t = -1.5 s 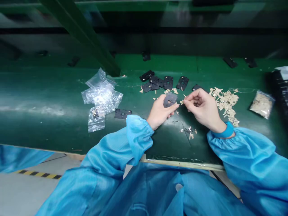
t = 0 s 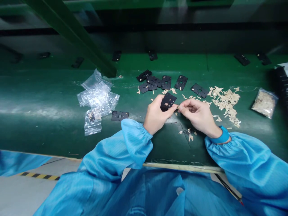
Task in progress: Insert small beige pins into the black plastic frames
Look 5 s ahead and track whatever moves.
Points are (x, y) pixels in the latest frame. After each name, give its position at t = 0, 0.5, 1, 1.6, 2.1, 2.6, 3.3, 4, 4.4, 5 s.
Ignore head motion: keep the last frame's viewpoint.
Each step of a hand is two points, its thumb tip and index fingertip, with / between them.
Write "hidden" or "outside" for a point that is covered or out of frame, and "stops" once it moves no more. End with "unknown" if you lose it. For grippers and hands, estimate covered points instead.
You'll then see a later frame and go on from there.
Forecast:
black plastic frame: (168, 101) (168, 102) (167, 101) (167, 102) (167, 102) (167, 103) (169, 105) (178, 108) (172, 104) (172, 104)
small beige and gold pin piece: (176, 110) (178, 107) (177, 107) (178, 108) (181, 110) (180, 113) (180, 109) (183, 108) (179, 113) (178, 113)
left hand: (177, 106)/(171, 103) (174, 107)/(170, 103) (175, 107)/(170, 103) (175, 107)/(170, 103) (178, 111)/(171, 100) (180, 114)/(170, 101) (173, 104)/(168, 101) (180, 114)/(176, 104) (177, 108)/(172, 105) (175, 109)/(168, 108)
right hand: (177, 108)/(180, 110) (180, 109)/(181, 109) (180, 109)/(181, 108) (185, 105)/(184, 107) (183, 106)/(183, 109) (181, 114)/(183, 118) (183, 109)/(186, 110) (183, 108)/(187, 109) (182, 116)/(185, 115) (180, 115)/(184, 116)

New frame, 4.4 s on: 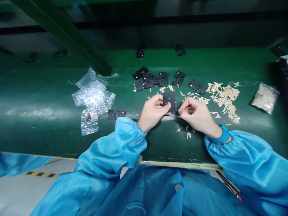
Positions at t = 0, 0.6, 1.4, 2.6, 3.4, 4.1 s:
right hand: (180, 113)/(182, 113) (178, 113)/(181, 114) (177, 112)/(179, 112) (178, 112)/(180, 111) (178, 105)/(181, 107) (177, 110)/(182, 113)

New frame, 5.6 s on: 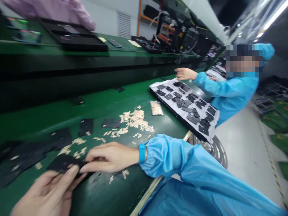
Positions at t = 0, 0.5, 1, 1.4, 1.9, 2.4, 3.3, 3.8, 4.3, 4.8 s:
black plastic frame: hidden (30, 185) (57, 172) (67, 172) (28, 186) (27, 186) (79, 119) stops
black plastic frame: (78, 101) (78, 101) (97, 92) (165, 92) hidden hidden hidden hidden hidden hidden
small beige and gold pin piece: hidden hidden hidden hidden hidden hidden hidden (122, 175) (119, 167) (112, 168)
right hand: (85, 171)/(94, 166) (91, 109)/(95, 108) (98, 96)/(100, 91) (168, 95)/(168, 95) (83, 151)/(87, 154) (78, 168)/(90, 165) (96, 148)/(97, 145) (123, 173)/(121, 171) (116, 163)/(123, 164) (113, 166)/(116, 166)

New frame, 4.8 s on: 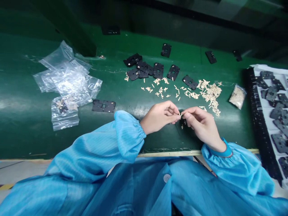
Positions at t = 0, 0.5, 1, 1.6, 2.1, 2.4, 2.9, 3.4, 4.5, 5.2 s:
black plastic frame: (166, 50) (166, 50) (166, 50) (166, 50) (166, 50) (166, 50) (166, 50) (166, 50) (166, 50) (206, 57)
small beige and gold pin piece: (181, 115) (185, 113) (171, 97) (169, 99) (169, 102) (172, 99) (169, 102) (169, 102) (173, 106) (192, 83)
left hand: (180, 117)/(177, 114) (179, 119)/(180, 118) (171, 98)/(168, 96) (167, 101)/(170, 99) (166, 103)/(169, 104) (160, 94)/(162, 96) (168, 101)/(167, 102) (167, 102)/(167, 104) (169, 105)/(167, 99) (203, 62)/(203, 60)
right hand: (184, 114)/(182, 115) (187, 112)/(187, 114) (172, 95)/(175, 99) (170, 99)/(171, 102) (170, 102)/(171, 105) (173, 100)/(174, 101) (172, 100)/(172, 101) (172, 103)/(170, 104) (173, 104)/(174, 108) (196, 81)/(193, 85)

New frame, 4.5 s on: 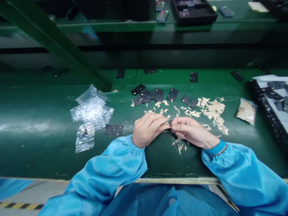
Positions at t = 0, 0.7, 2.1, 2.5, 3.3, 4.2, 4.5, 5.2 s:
black plastic frame: (194, 77) (202, 77) (167, 114) stops
small beige and gold pin piece: (171, 127) (188, 104) (173, 124) (172, 124) (173, 122) (172, 121) (171, 121) (174, 121)
left hand: (168, 127)/(167, 121) (200, 81)/(201, 79) (170, 118)/(167, 117) (169, 118)/(167, 118) (169, 117)/(167, 116) (171, 117)/(167, 117) stops
right hand: (170, 127)/(173, 129) (191, 102)/(190, 106) (174, 124)/(178, 126) (175, 123)/(178, 126) (174, 123)/(176, 124) (172, 121)/(176, 124) (171, 121)/(177, 123) (173, 119)/(176, 121)

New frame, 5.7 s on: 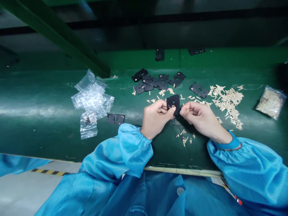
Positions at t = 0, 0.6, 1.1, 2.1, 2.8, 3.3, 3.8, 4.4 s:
right hand: (178, 112)/(183, 115) (179, 114)/(184, 115) (179, 113)/(183, 116) (177, 111)/(181, 115) (176, 111)/(181, 114) (179, 111)/(183, 115) (183, 115)/(185, 120) (177, 118)/(180, 118)

